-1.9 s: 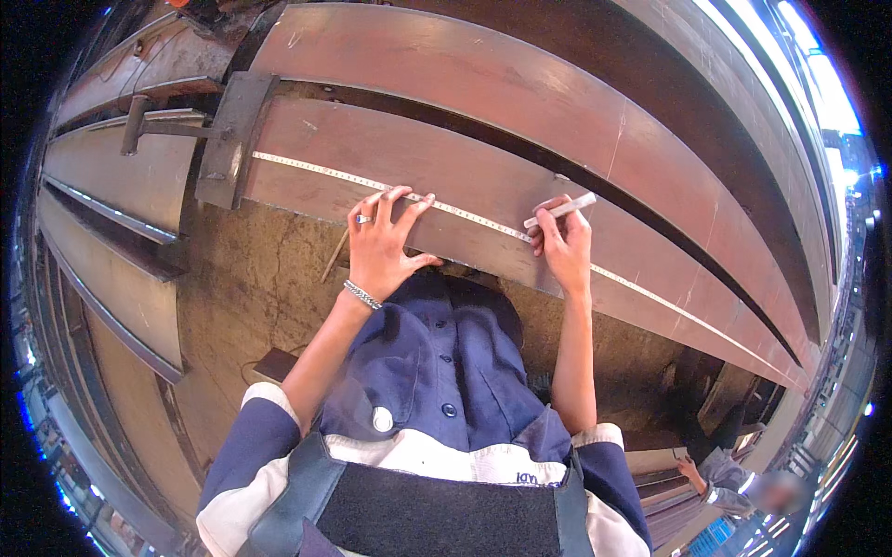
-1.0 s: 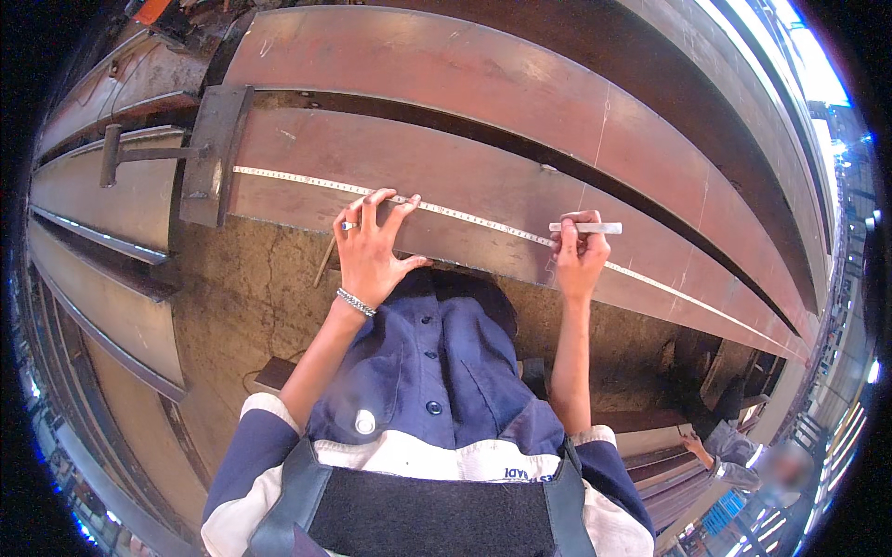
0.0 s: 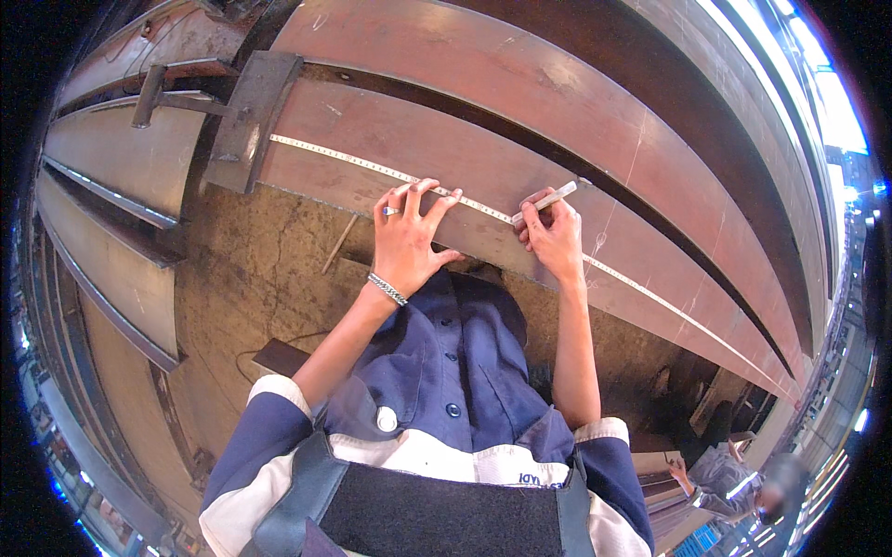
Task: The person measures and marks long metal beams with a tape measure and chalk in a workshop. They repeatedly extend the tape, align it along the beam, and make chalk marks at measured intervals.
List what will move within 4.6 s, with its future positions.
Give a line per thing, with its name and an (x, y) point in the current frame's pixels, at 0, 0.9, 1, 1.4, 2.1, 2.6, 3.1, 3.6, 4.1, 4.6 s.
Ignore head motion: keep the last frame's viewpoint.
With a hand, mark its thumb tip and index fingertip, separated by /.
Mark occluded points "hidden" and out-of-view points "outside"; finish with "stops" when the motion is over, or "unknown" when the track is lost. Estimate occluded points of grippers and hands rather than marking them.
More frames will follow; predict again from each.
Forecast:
white chalk stick: (545, 202) (599, 176) (591, 175) (534, 168) (453, 155) (453, 150) (502, 123) (589, 106) (562, 103) (465, 99)
right hand: (526, 203)/(526, 209) (577, 160)/(574, 160) (571, 159)/(565, 160) (512, 163)/(508, 168) (434, 161)/(436, 169) (433, 164)/(437, 168) (475, 114)/(473, 119) (566, 93)/(561, 94) (539, 91)/(533, 92) (444, 96)/(439, 103)

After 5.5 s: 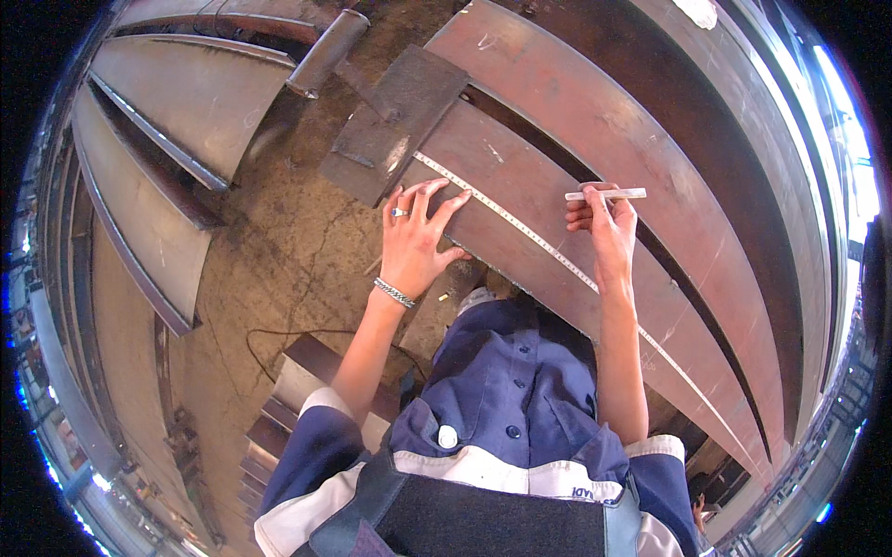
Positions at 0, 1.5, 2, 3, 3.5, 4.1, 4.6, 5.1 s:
white chalk stick: (606, 195) (531, 178) (512, 171) (653, 176) (735, 321) (737, 382) (735, 420) (703, 463)
left hand: (461, 257)/(466, 196) (464, 255)/(469, 194) (465, 253)/(470, 193) (463, 256)/(468, 196) (450, 246)/(464, 190) (451, 253)/(463, 190) (587, 314)/(589, 274) (681, 370)/(681, 351)
right hand: (591, 186)/(583, 190) (511, 177)/(512, 186) (490, 173)/(494, 181) (638, 157)/(633, 162) (736, 306)/(732, 303) (743, 372)/(740, 368) (741, 416)/(739, 409) (709, 460)/(706, 453)

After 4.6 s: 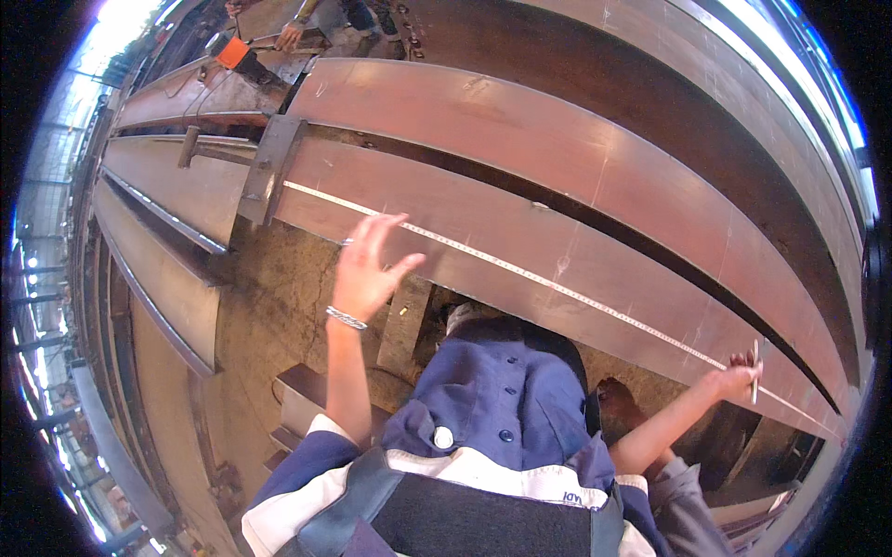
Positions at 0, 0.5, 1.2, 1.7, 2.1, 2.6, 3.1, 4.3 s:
white chalk stick: (755, 372) (732, 441) (623, 490) (674, 508) (717, 464) hidden hidden hidden
left hand: (419, 258)/(401, 218) (602, 307)/(599, 285) (637, 118)/(625, 96) (779, 240)/(777, 224) (801, 376)/(801, 366) (800, 414)/(800, 410) (804, 432)/(804, 428) (769, 436)/(767, 433)
right hand: (762, 364)/(756, 356) (739, 436)/(734, 428) (630, 491)/(628, 484) (678, 509)/(677, 504) (721, 462)/(719, 459) (708, 439)/(702, 441) (691, 478)/(688, 474) (725, 478)/(721, 477)

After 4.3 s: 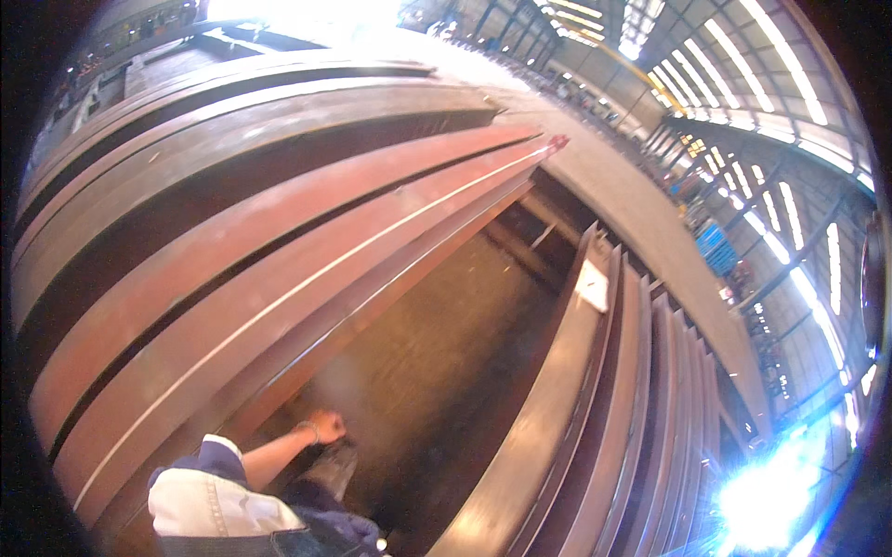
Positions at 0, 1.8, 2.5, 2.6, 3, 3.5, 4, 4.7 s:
white chalk stick: hidden (553, 231) (550, 185) (549, 180) (556, 170) (566, 150) (565, 146) hidden
long white measuring tape: (314, 278) (314, 278) (314, 278) (314, 278) (314, 278) (314, 278) (314, 278) (554, 148)
left hand: (343, 432)/(340, 429) (556, 232)/(552, 232) (545, 191)/(545, 194) (544, 185)/(544, 188) (554, 175)/(553, 178) (567, 153)/(565, 157) (568, 148)/(564, 151) (562, 147)/(559, 148)
right hand: (419, 518)/(416, 522) (548, 241)/(546, 243) (585, 227)/(583, 229) (591, 220)/(589, 222) (591, 191)/(589, 192) (589, 176)/(587, 177) (571, 153)/(570, 155) (557, 154)/(555, 151)

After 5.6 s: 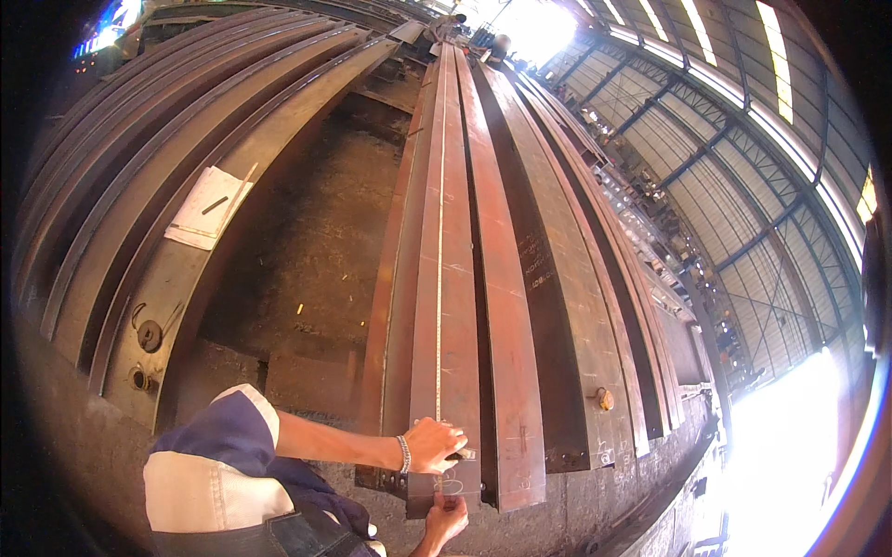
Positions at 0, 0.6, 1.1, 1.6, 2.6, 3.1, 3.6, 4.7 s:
long white measuring tape: (440, 237) (433, 290) (440, 301) (438, 298) (426, 261) (427, 223) (434, 198) (477, 319)
red welding magnet: (457, 454) (441, 458) (441, 458) (441, 458) (458, 449) (432, 425) (418, 413) (378, 436)
left hand: (454, 465)/(451, 449) (490, 418)/(467, 411) (441, 356)/(431, 357) (437, 346)/(425, 335) (469, 474)/(477, 440) (446, 450)/(447, 428) (445, 439)/(440, 415) (406, 434)/(397, 429)
right hand: (435, 496)/(444, 504) (435, 498)/(441, 509) (438, 503)/(445, 512) (435, 501)/(444, 510) (428, 493)/(436, 500) (421, 477)/(426, 484) (415, 470)/(419, 474) (517, 492)/(518, 491)

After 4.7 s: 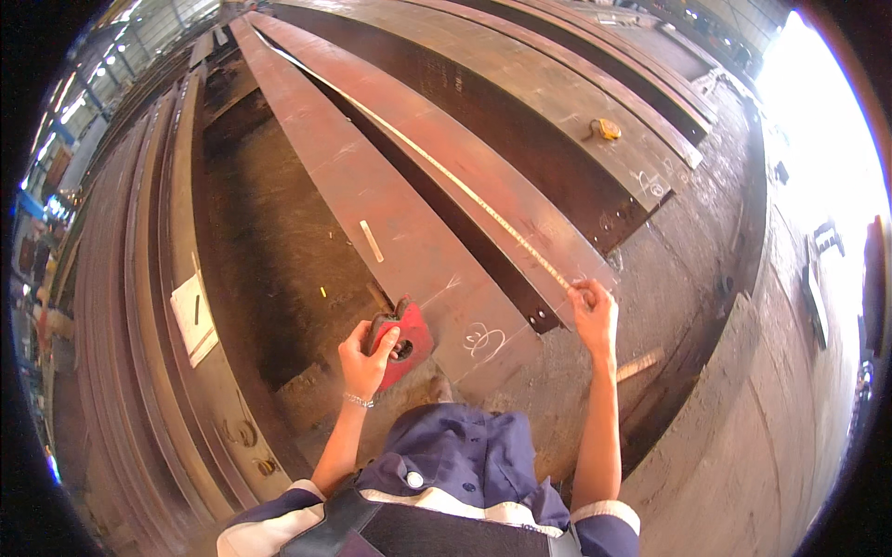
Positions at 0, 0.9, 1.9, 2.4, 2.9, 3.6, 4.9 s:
long white measuring tape: (432, 160) (393, 120) (431, 95) (424, 123) (462, 88) (420, 134) (480, 176)
red welding magnet: (399, 344) (416, 324) (437, 302) (437, 299) (445, 294) (442, 297) (423, 313)
left hand: (395, 329)/(389, 329) (428, 318)/(400, 307) (463, 302)/(436, 298) (464, 300)/(438, 296) (467, 298)/(442, 294) (465, 300)/(441, 298) (453, 304)/(424, 295)
right hand: (573, 292)/(574, 289) (569, 290)/(565, 274) (607, 243)/(596, 221) (582, 265)/(568, 246) (643, 227)/(627, 219) (583, 296)/(557, 270) (578, 289)/(575, 297)

